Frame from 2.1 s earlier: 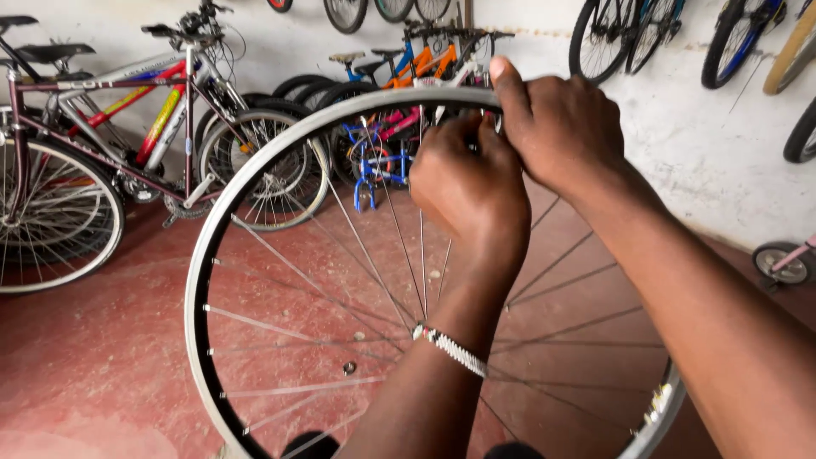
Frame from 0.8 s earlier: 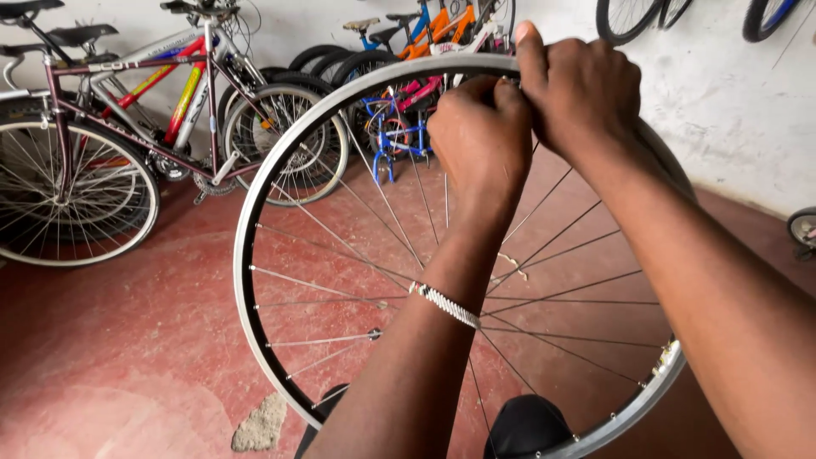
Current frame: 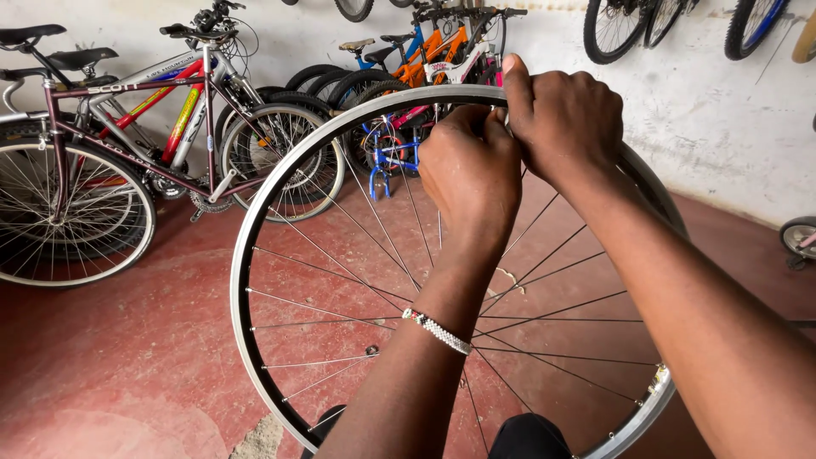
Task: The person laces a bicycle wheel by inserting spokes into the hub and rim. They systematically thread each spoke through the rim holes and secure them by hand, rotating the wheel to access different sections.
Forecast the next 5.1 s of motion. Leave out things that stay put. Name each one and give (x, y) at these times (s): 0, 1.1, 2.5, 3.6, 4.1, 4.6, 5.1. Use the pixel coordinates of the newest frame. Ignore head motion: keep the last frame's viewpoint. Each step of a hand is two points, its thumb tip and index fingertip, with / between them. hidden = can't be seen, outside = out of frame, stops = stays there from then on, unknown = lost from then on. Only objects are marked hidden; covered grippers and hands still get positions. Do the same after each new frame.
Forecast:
left hand: (490, 120)/(494, 126) (430, 122)/(428, 141) (448, 115)/(450, 131) (498, 119)/(506, 120) (508, 123)/(495, 134) (375, 127)/(365, 141) (351, 145)/(367, 146)
right hand: (515, 60)/(543, 124) (518, 63)/(543, 127) (524, 67)/(549, 132) (527, 68)/(550, 131) stops

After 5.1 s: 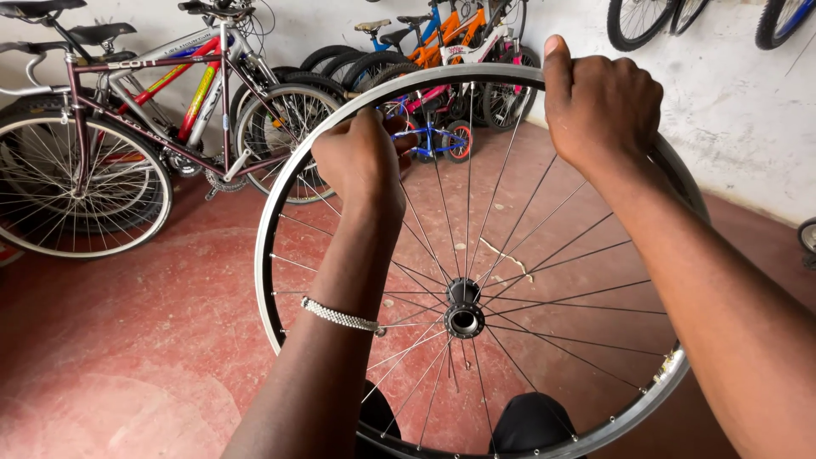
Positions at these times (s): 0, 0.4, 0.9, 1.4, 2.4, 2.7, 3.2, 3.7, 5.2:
left hand: (369, 114)/(385, 116) (364, 107)/(378, 113) (371, 104)/(380, 106) (377, 105)/(390, 102) (369, 106)/(384, 111) (407, 103)/(413, 109) (419, 97)/(433, 91) (429, 95)/(436, 90) (437, 85)/(465, 85)
right hand: (557, 43)/(574, 111) (560, 42)/(579, 109) (562, 40)/(579, 115) (569, 39)/(572, 130) (517, 36)/(539, 116) (520, 34)/(546, 103) (529, 31)/(548, 107) (532, 30)/(551, 106) (486, 102)/(524, 104)

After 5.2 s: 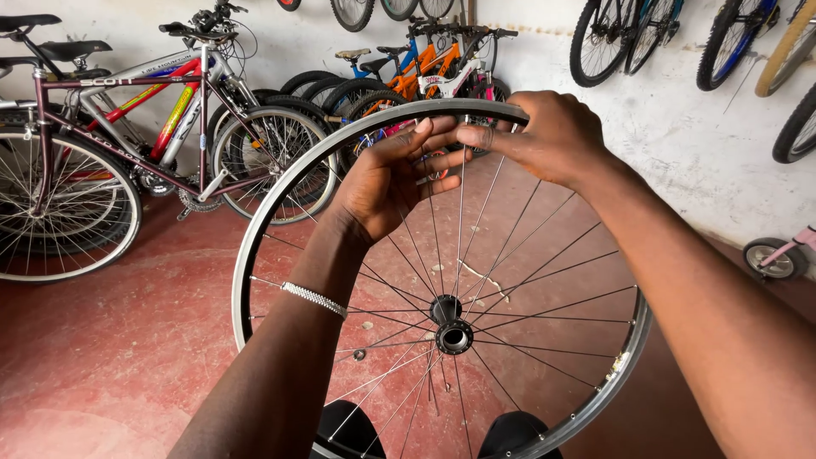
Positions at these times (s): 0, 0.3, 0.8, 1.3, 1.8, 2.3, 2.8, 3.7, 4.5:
left hand: (425, 123)/(450, 122) (430, 131)/(457, 127) (410, 126)/(433, 119) (284, 176)/(316, 187) (291, 194)/(306, 199) (295, 194)/(306, 188) (302, 201)/(312, 193) (310, 194)/(317, 183) (302, 192)/(317, 180)
right hand: (469, 138)/(503, 139) (494, 147)/(504, 138) (512, 139)/(506, 136) (515, 139)/(517, 138) (521, 131)/(523, 142) (530, 138)/(521, 145) (527, 143)/(523, 152) stops

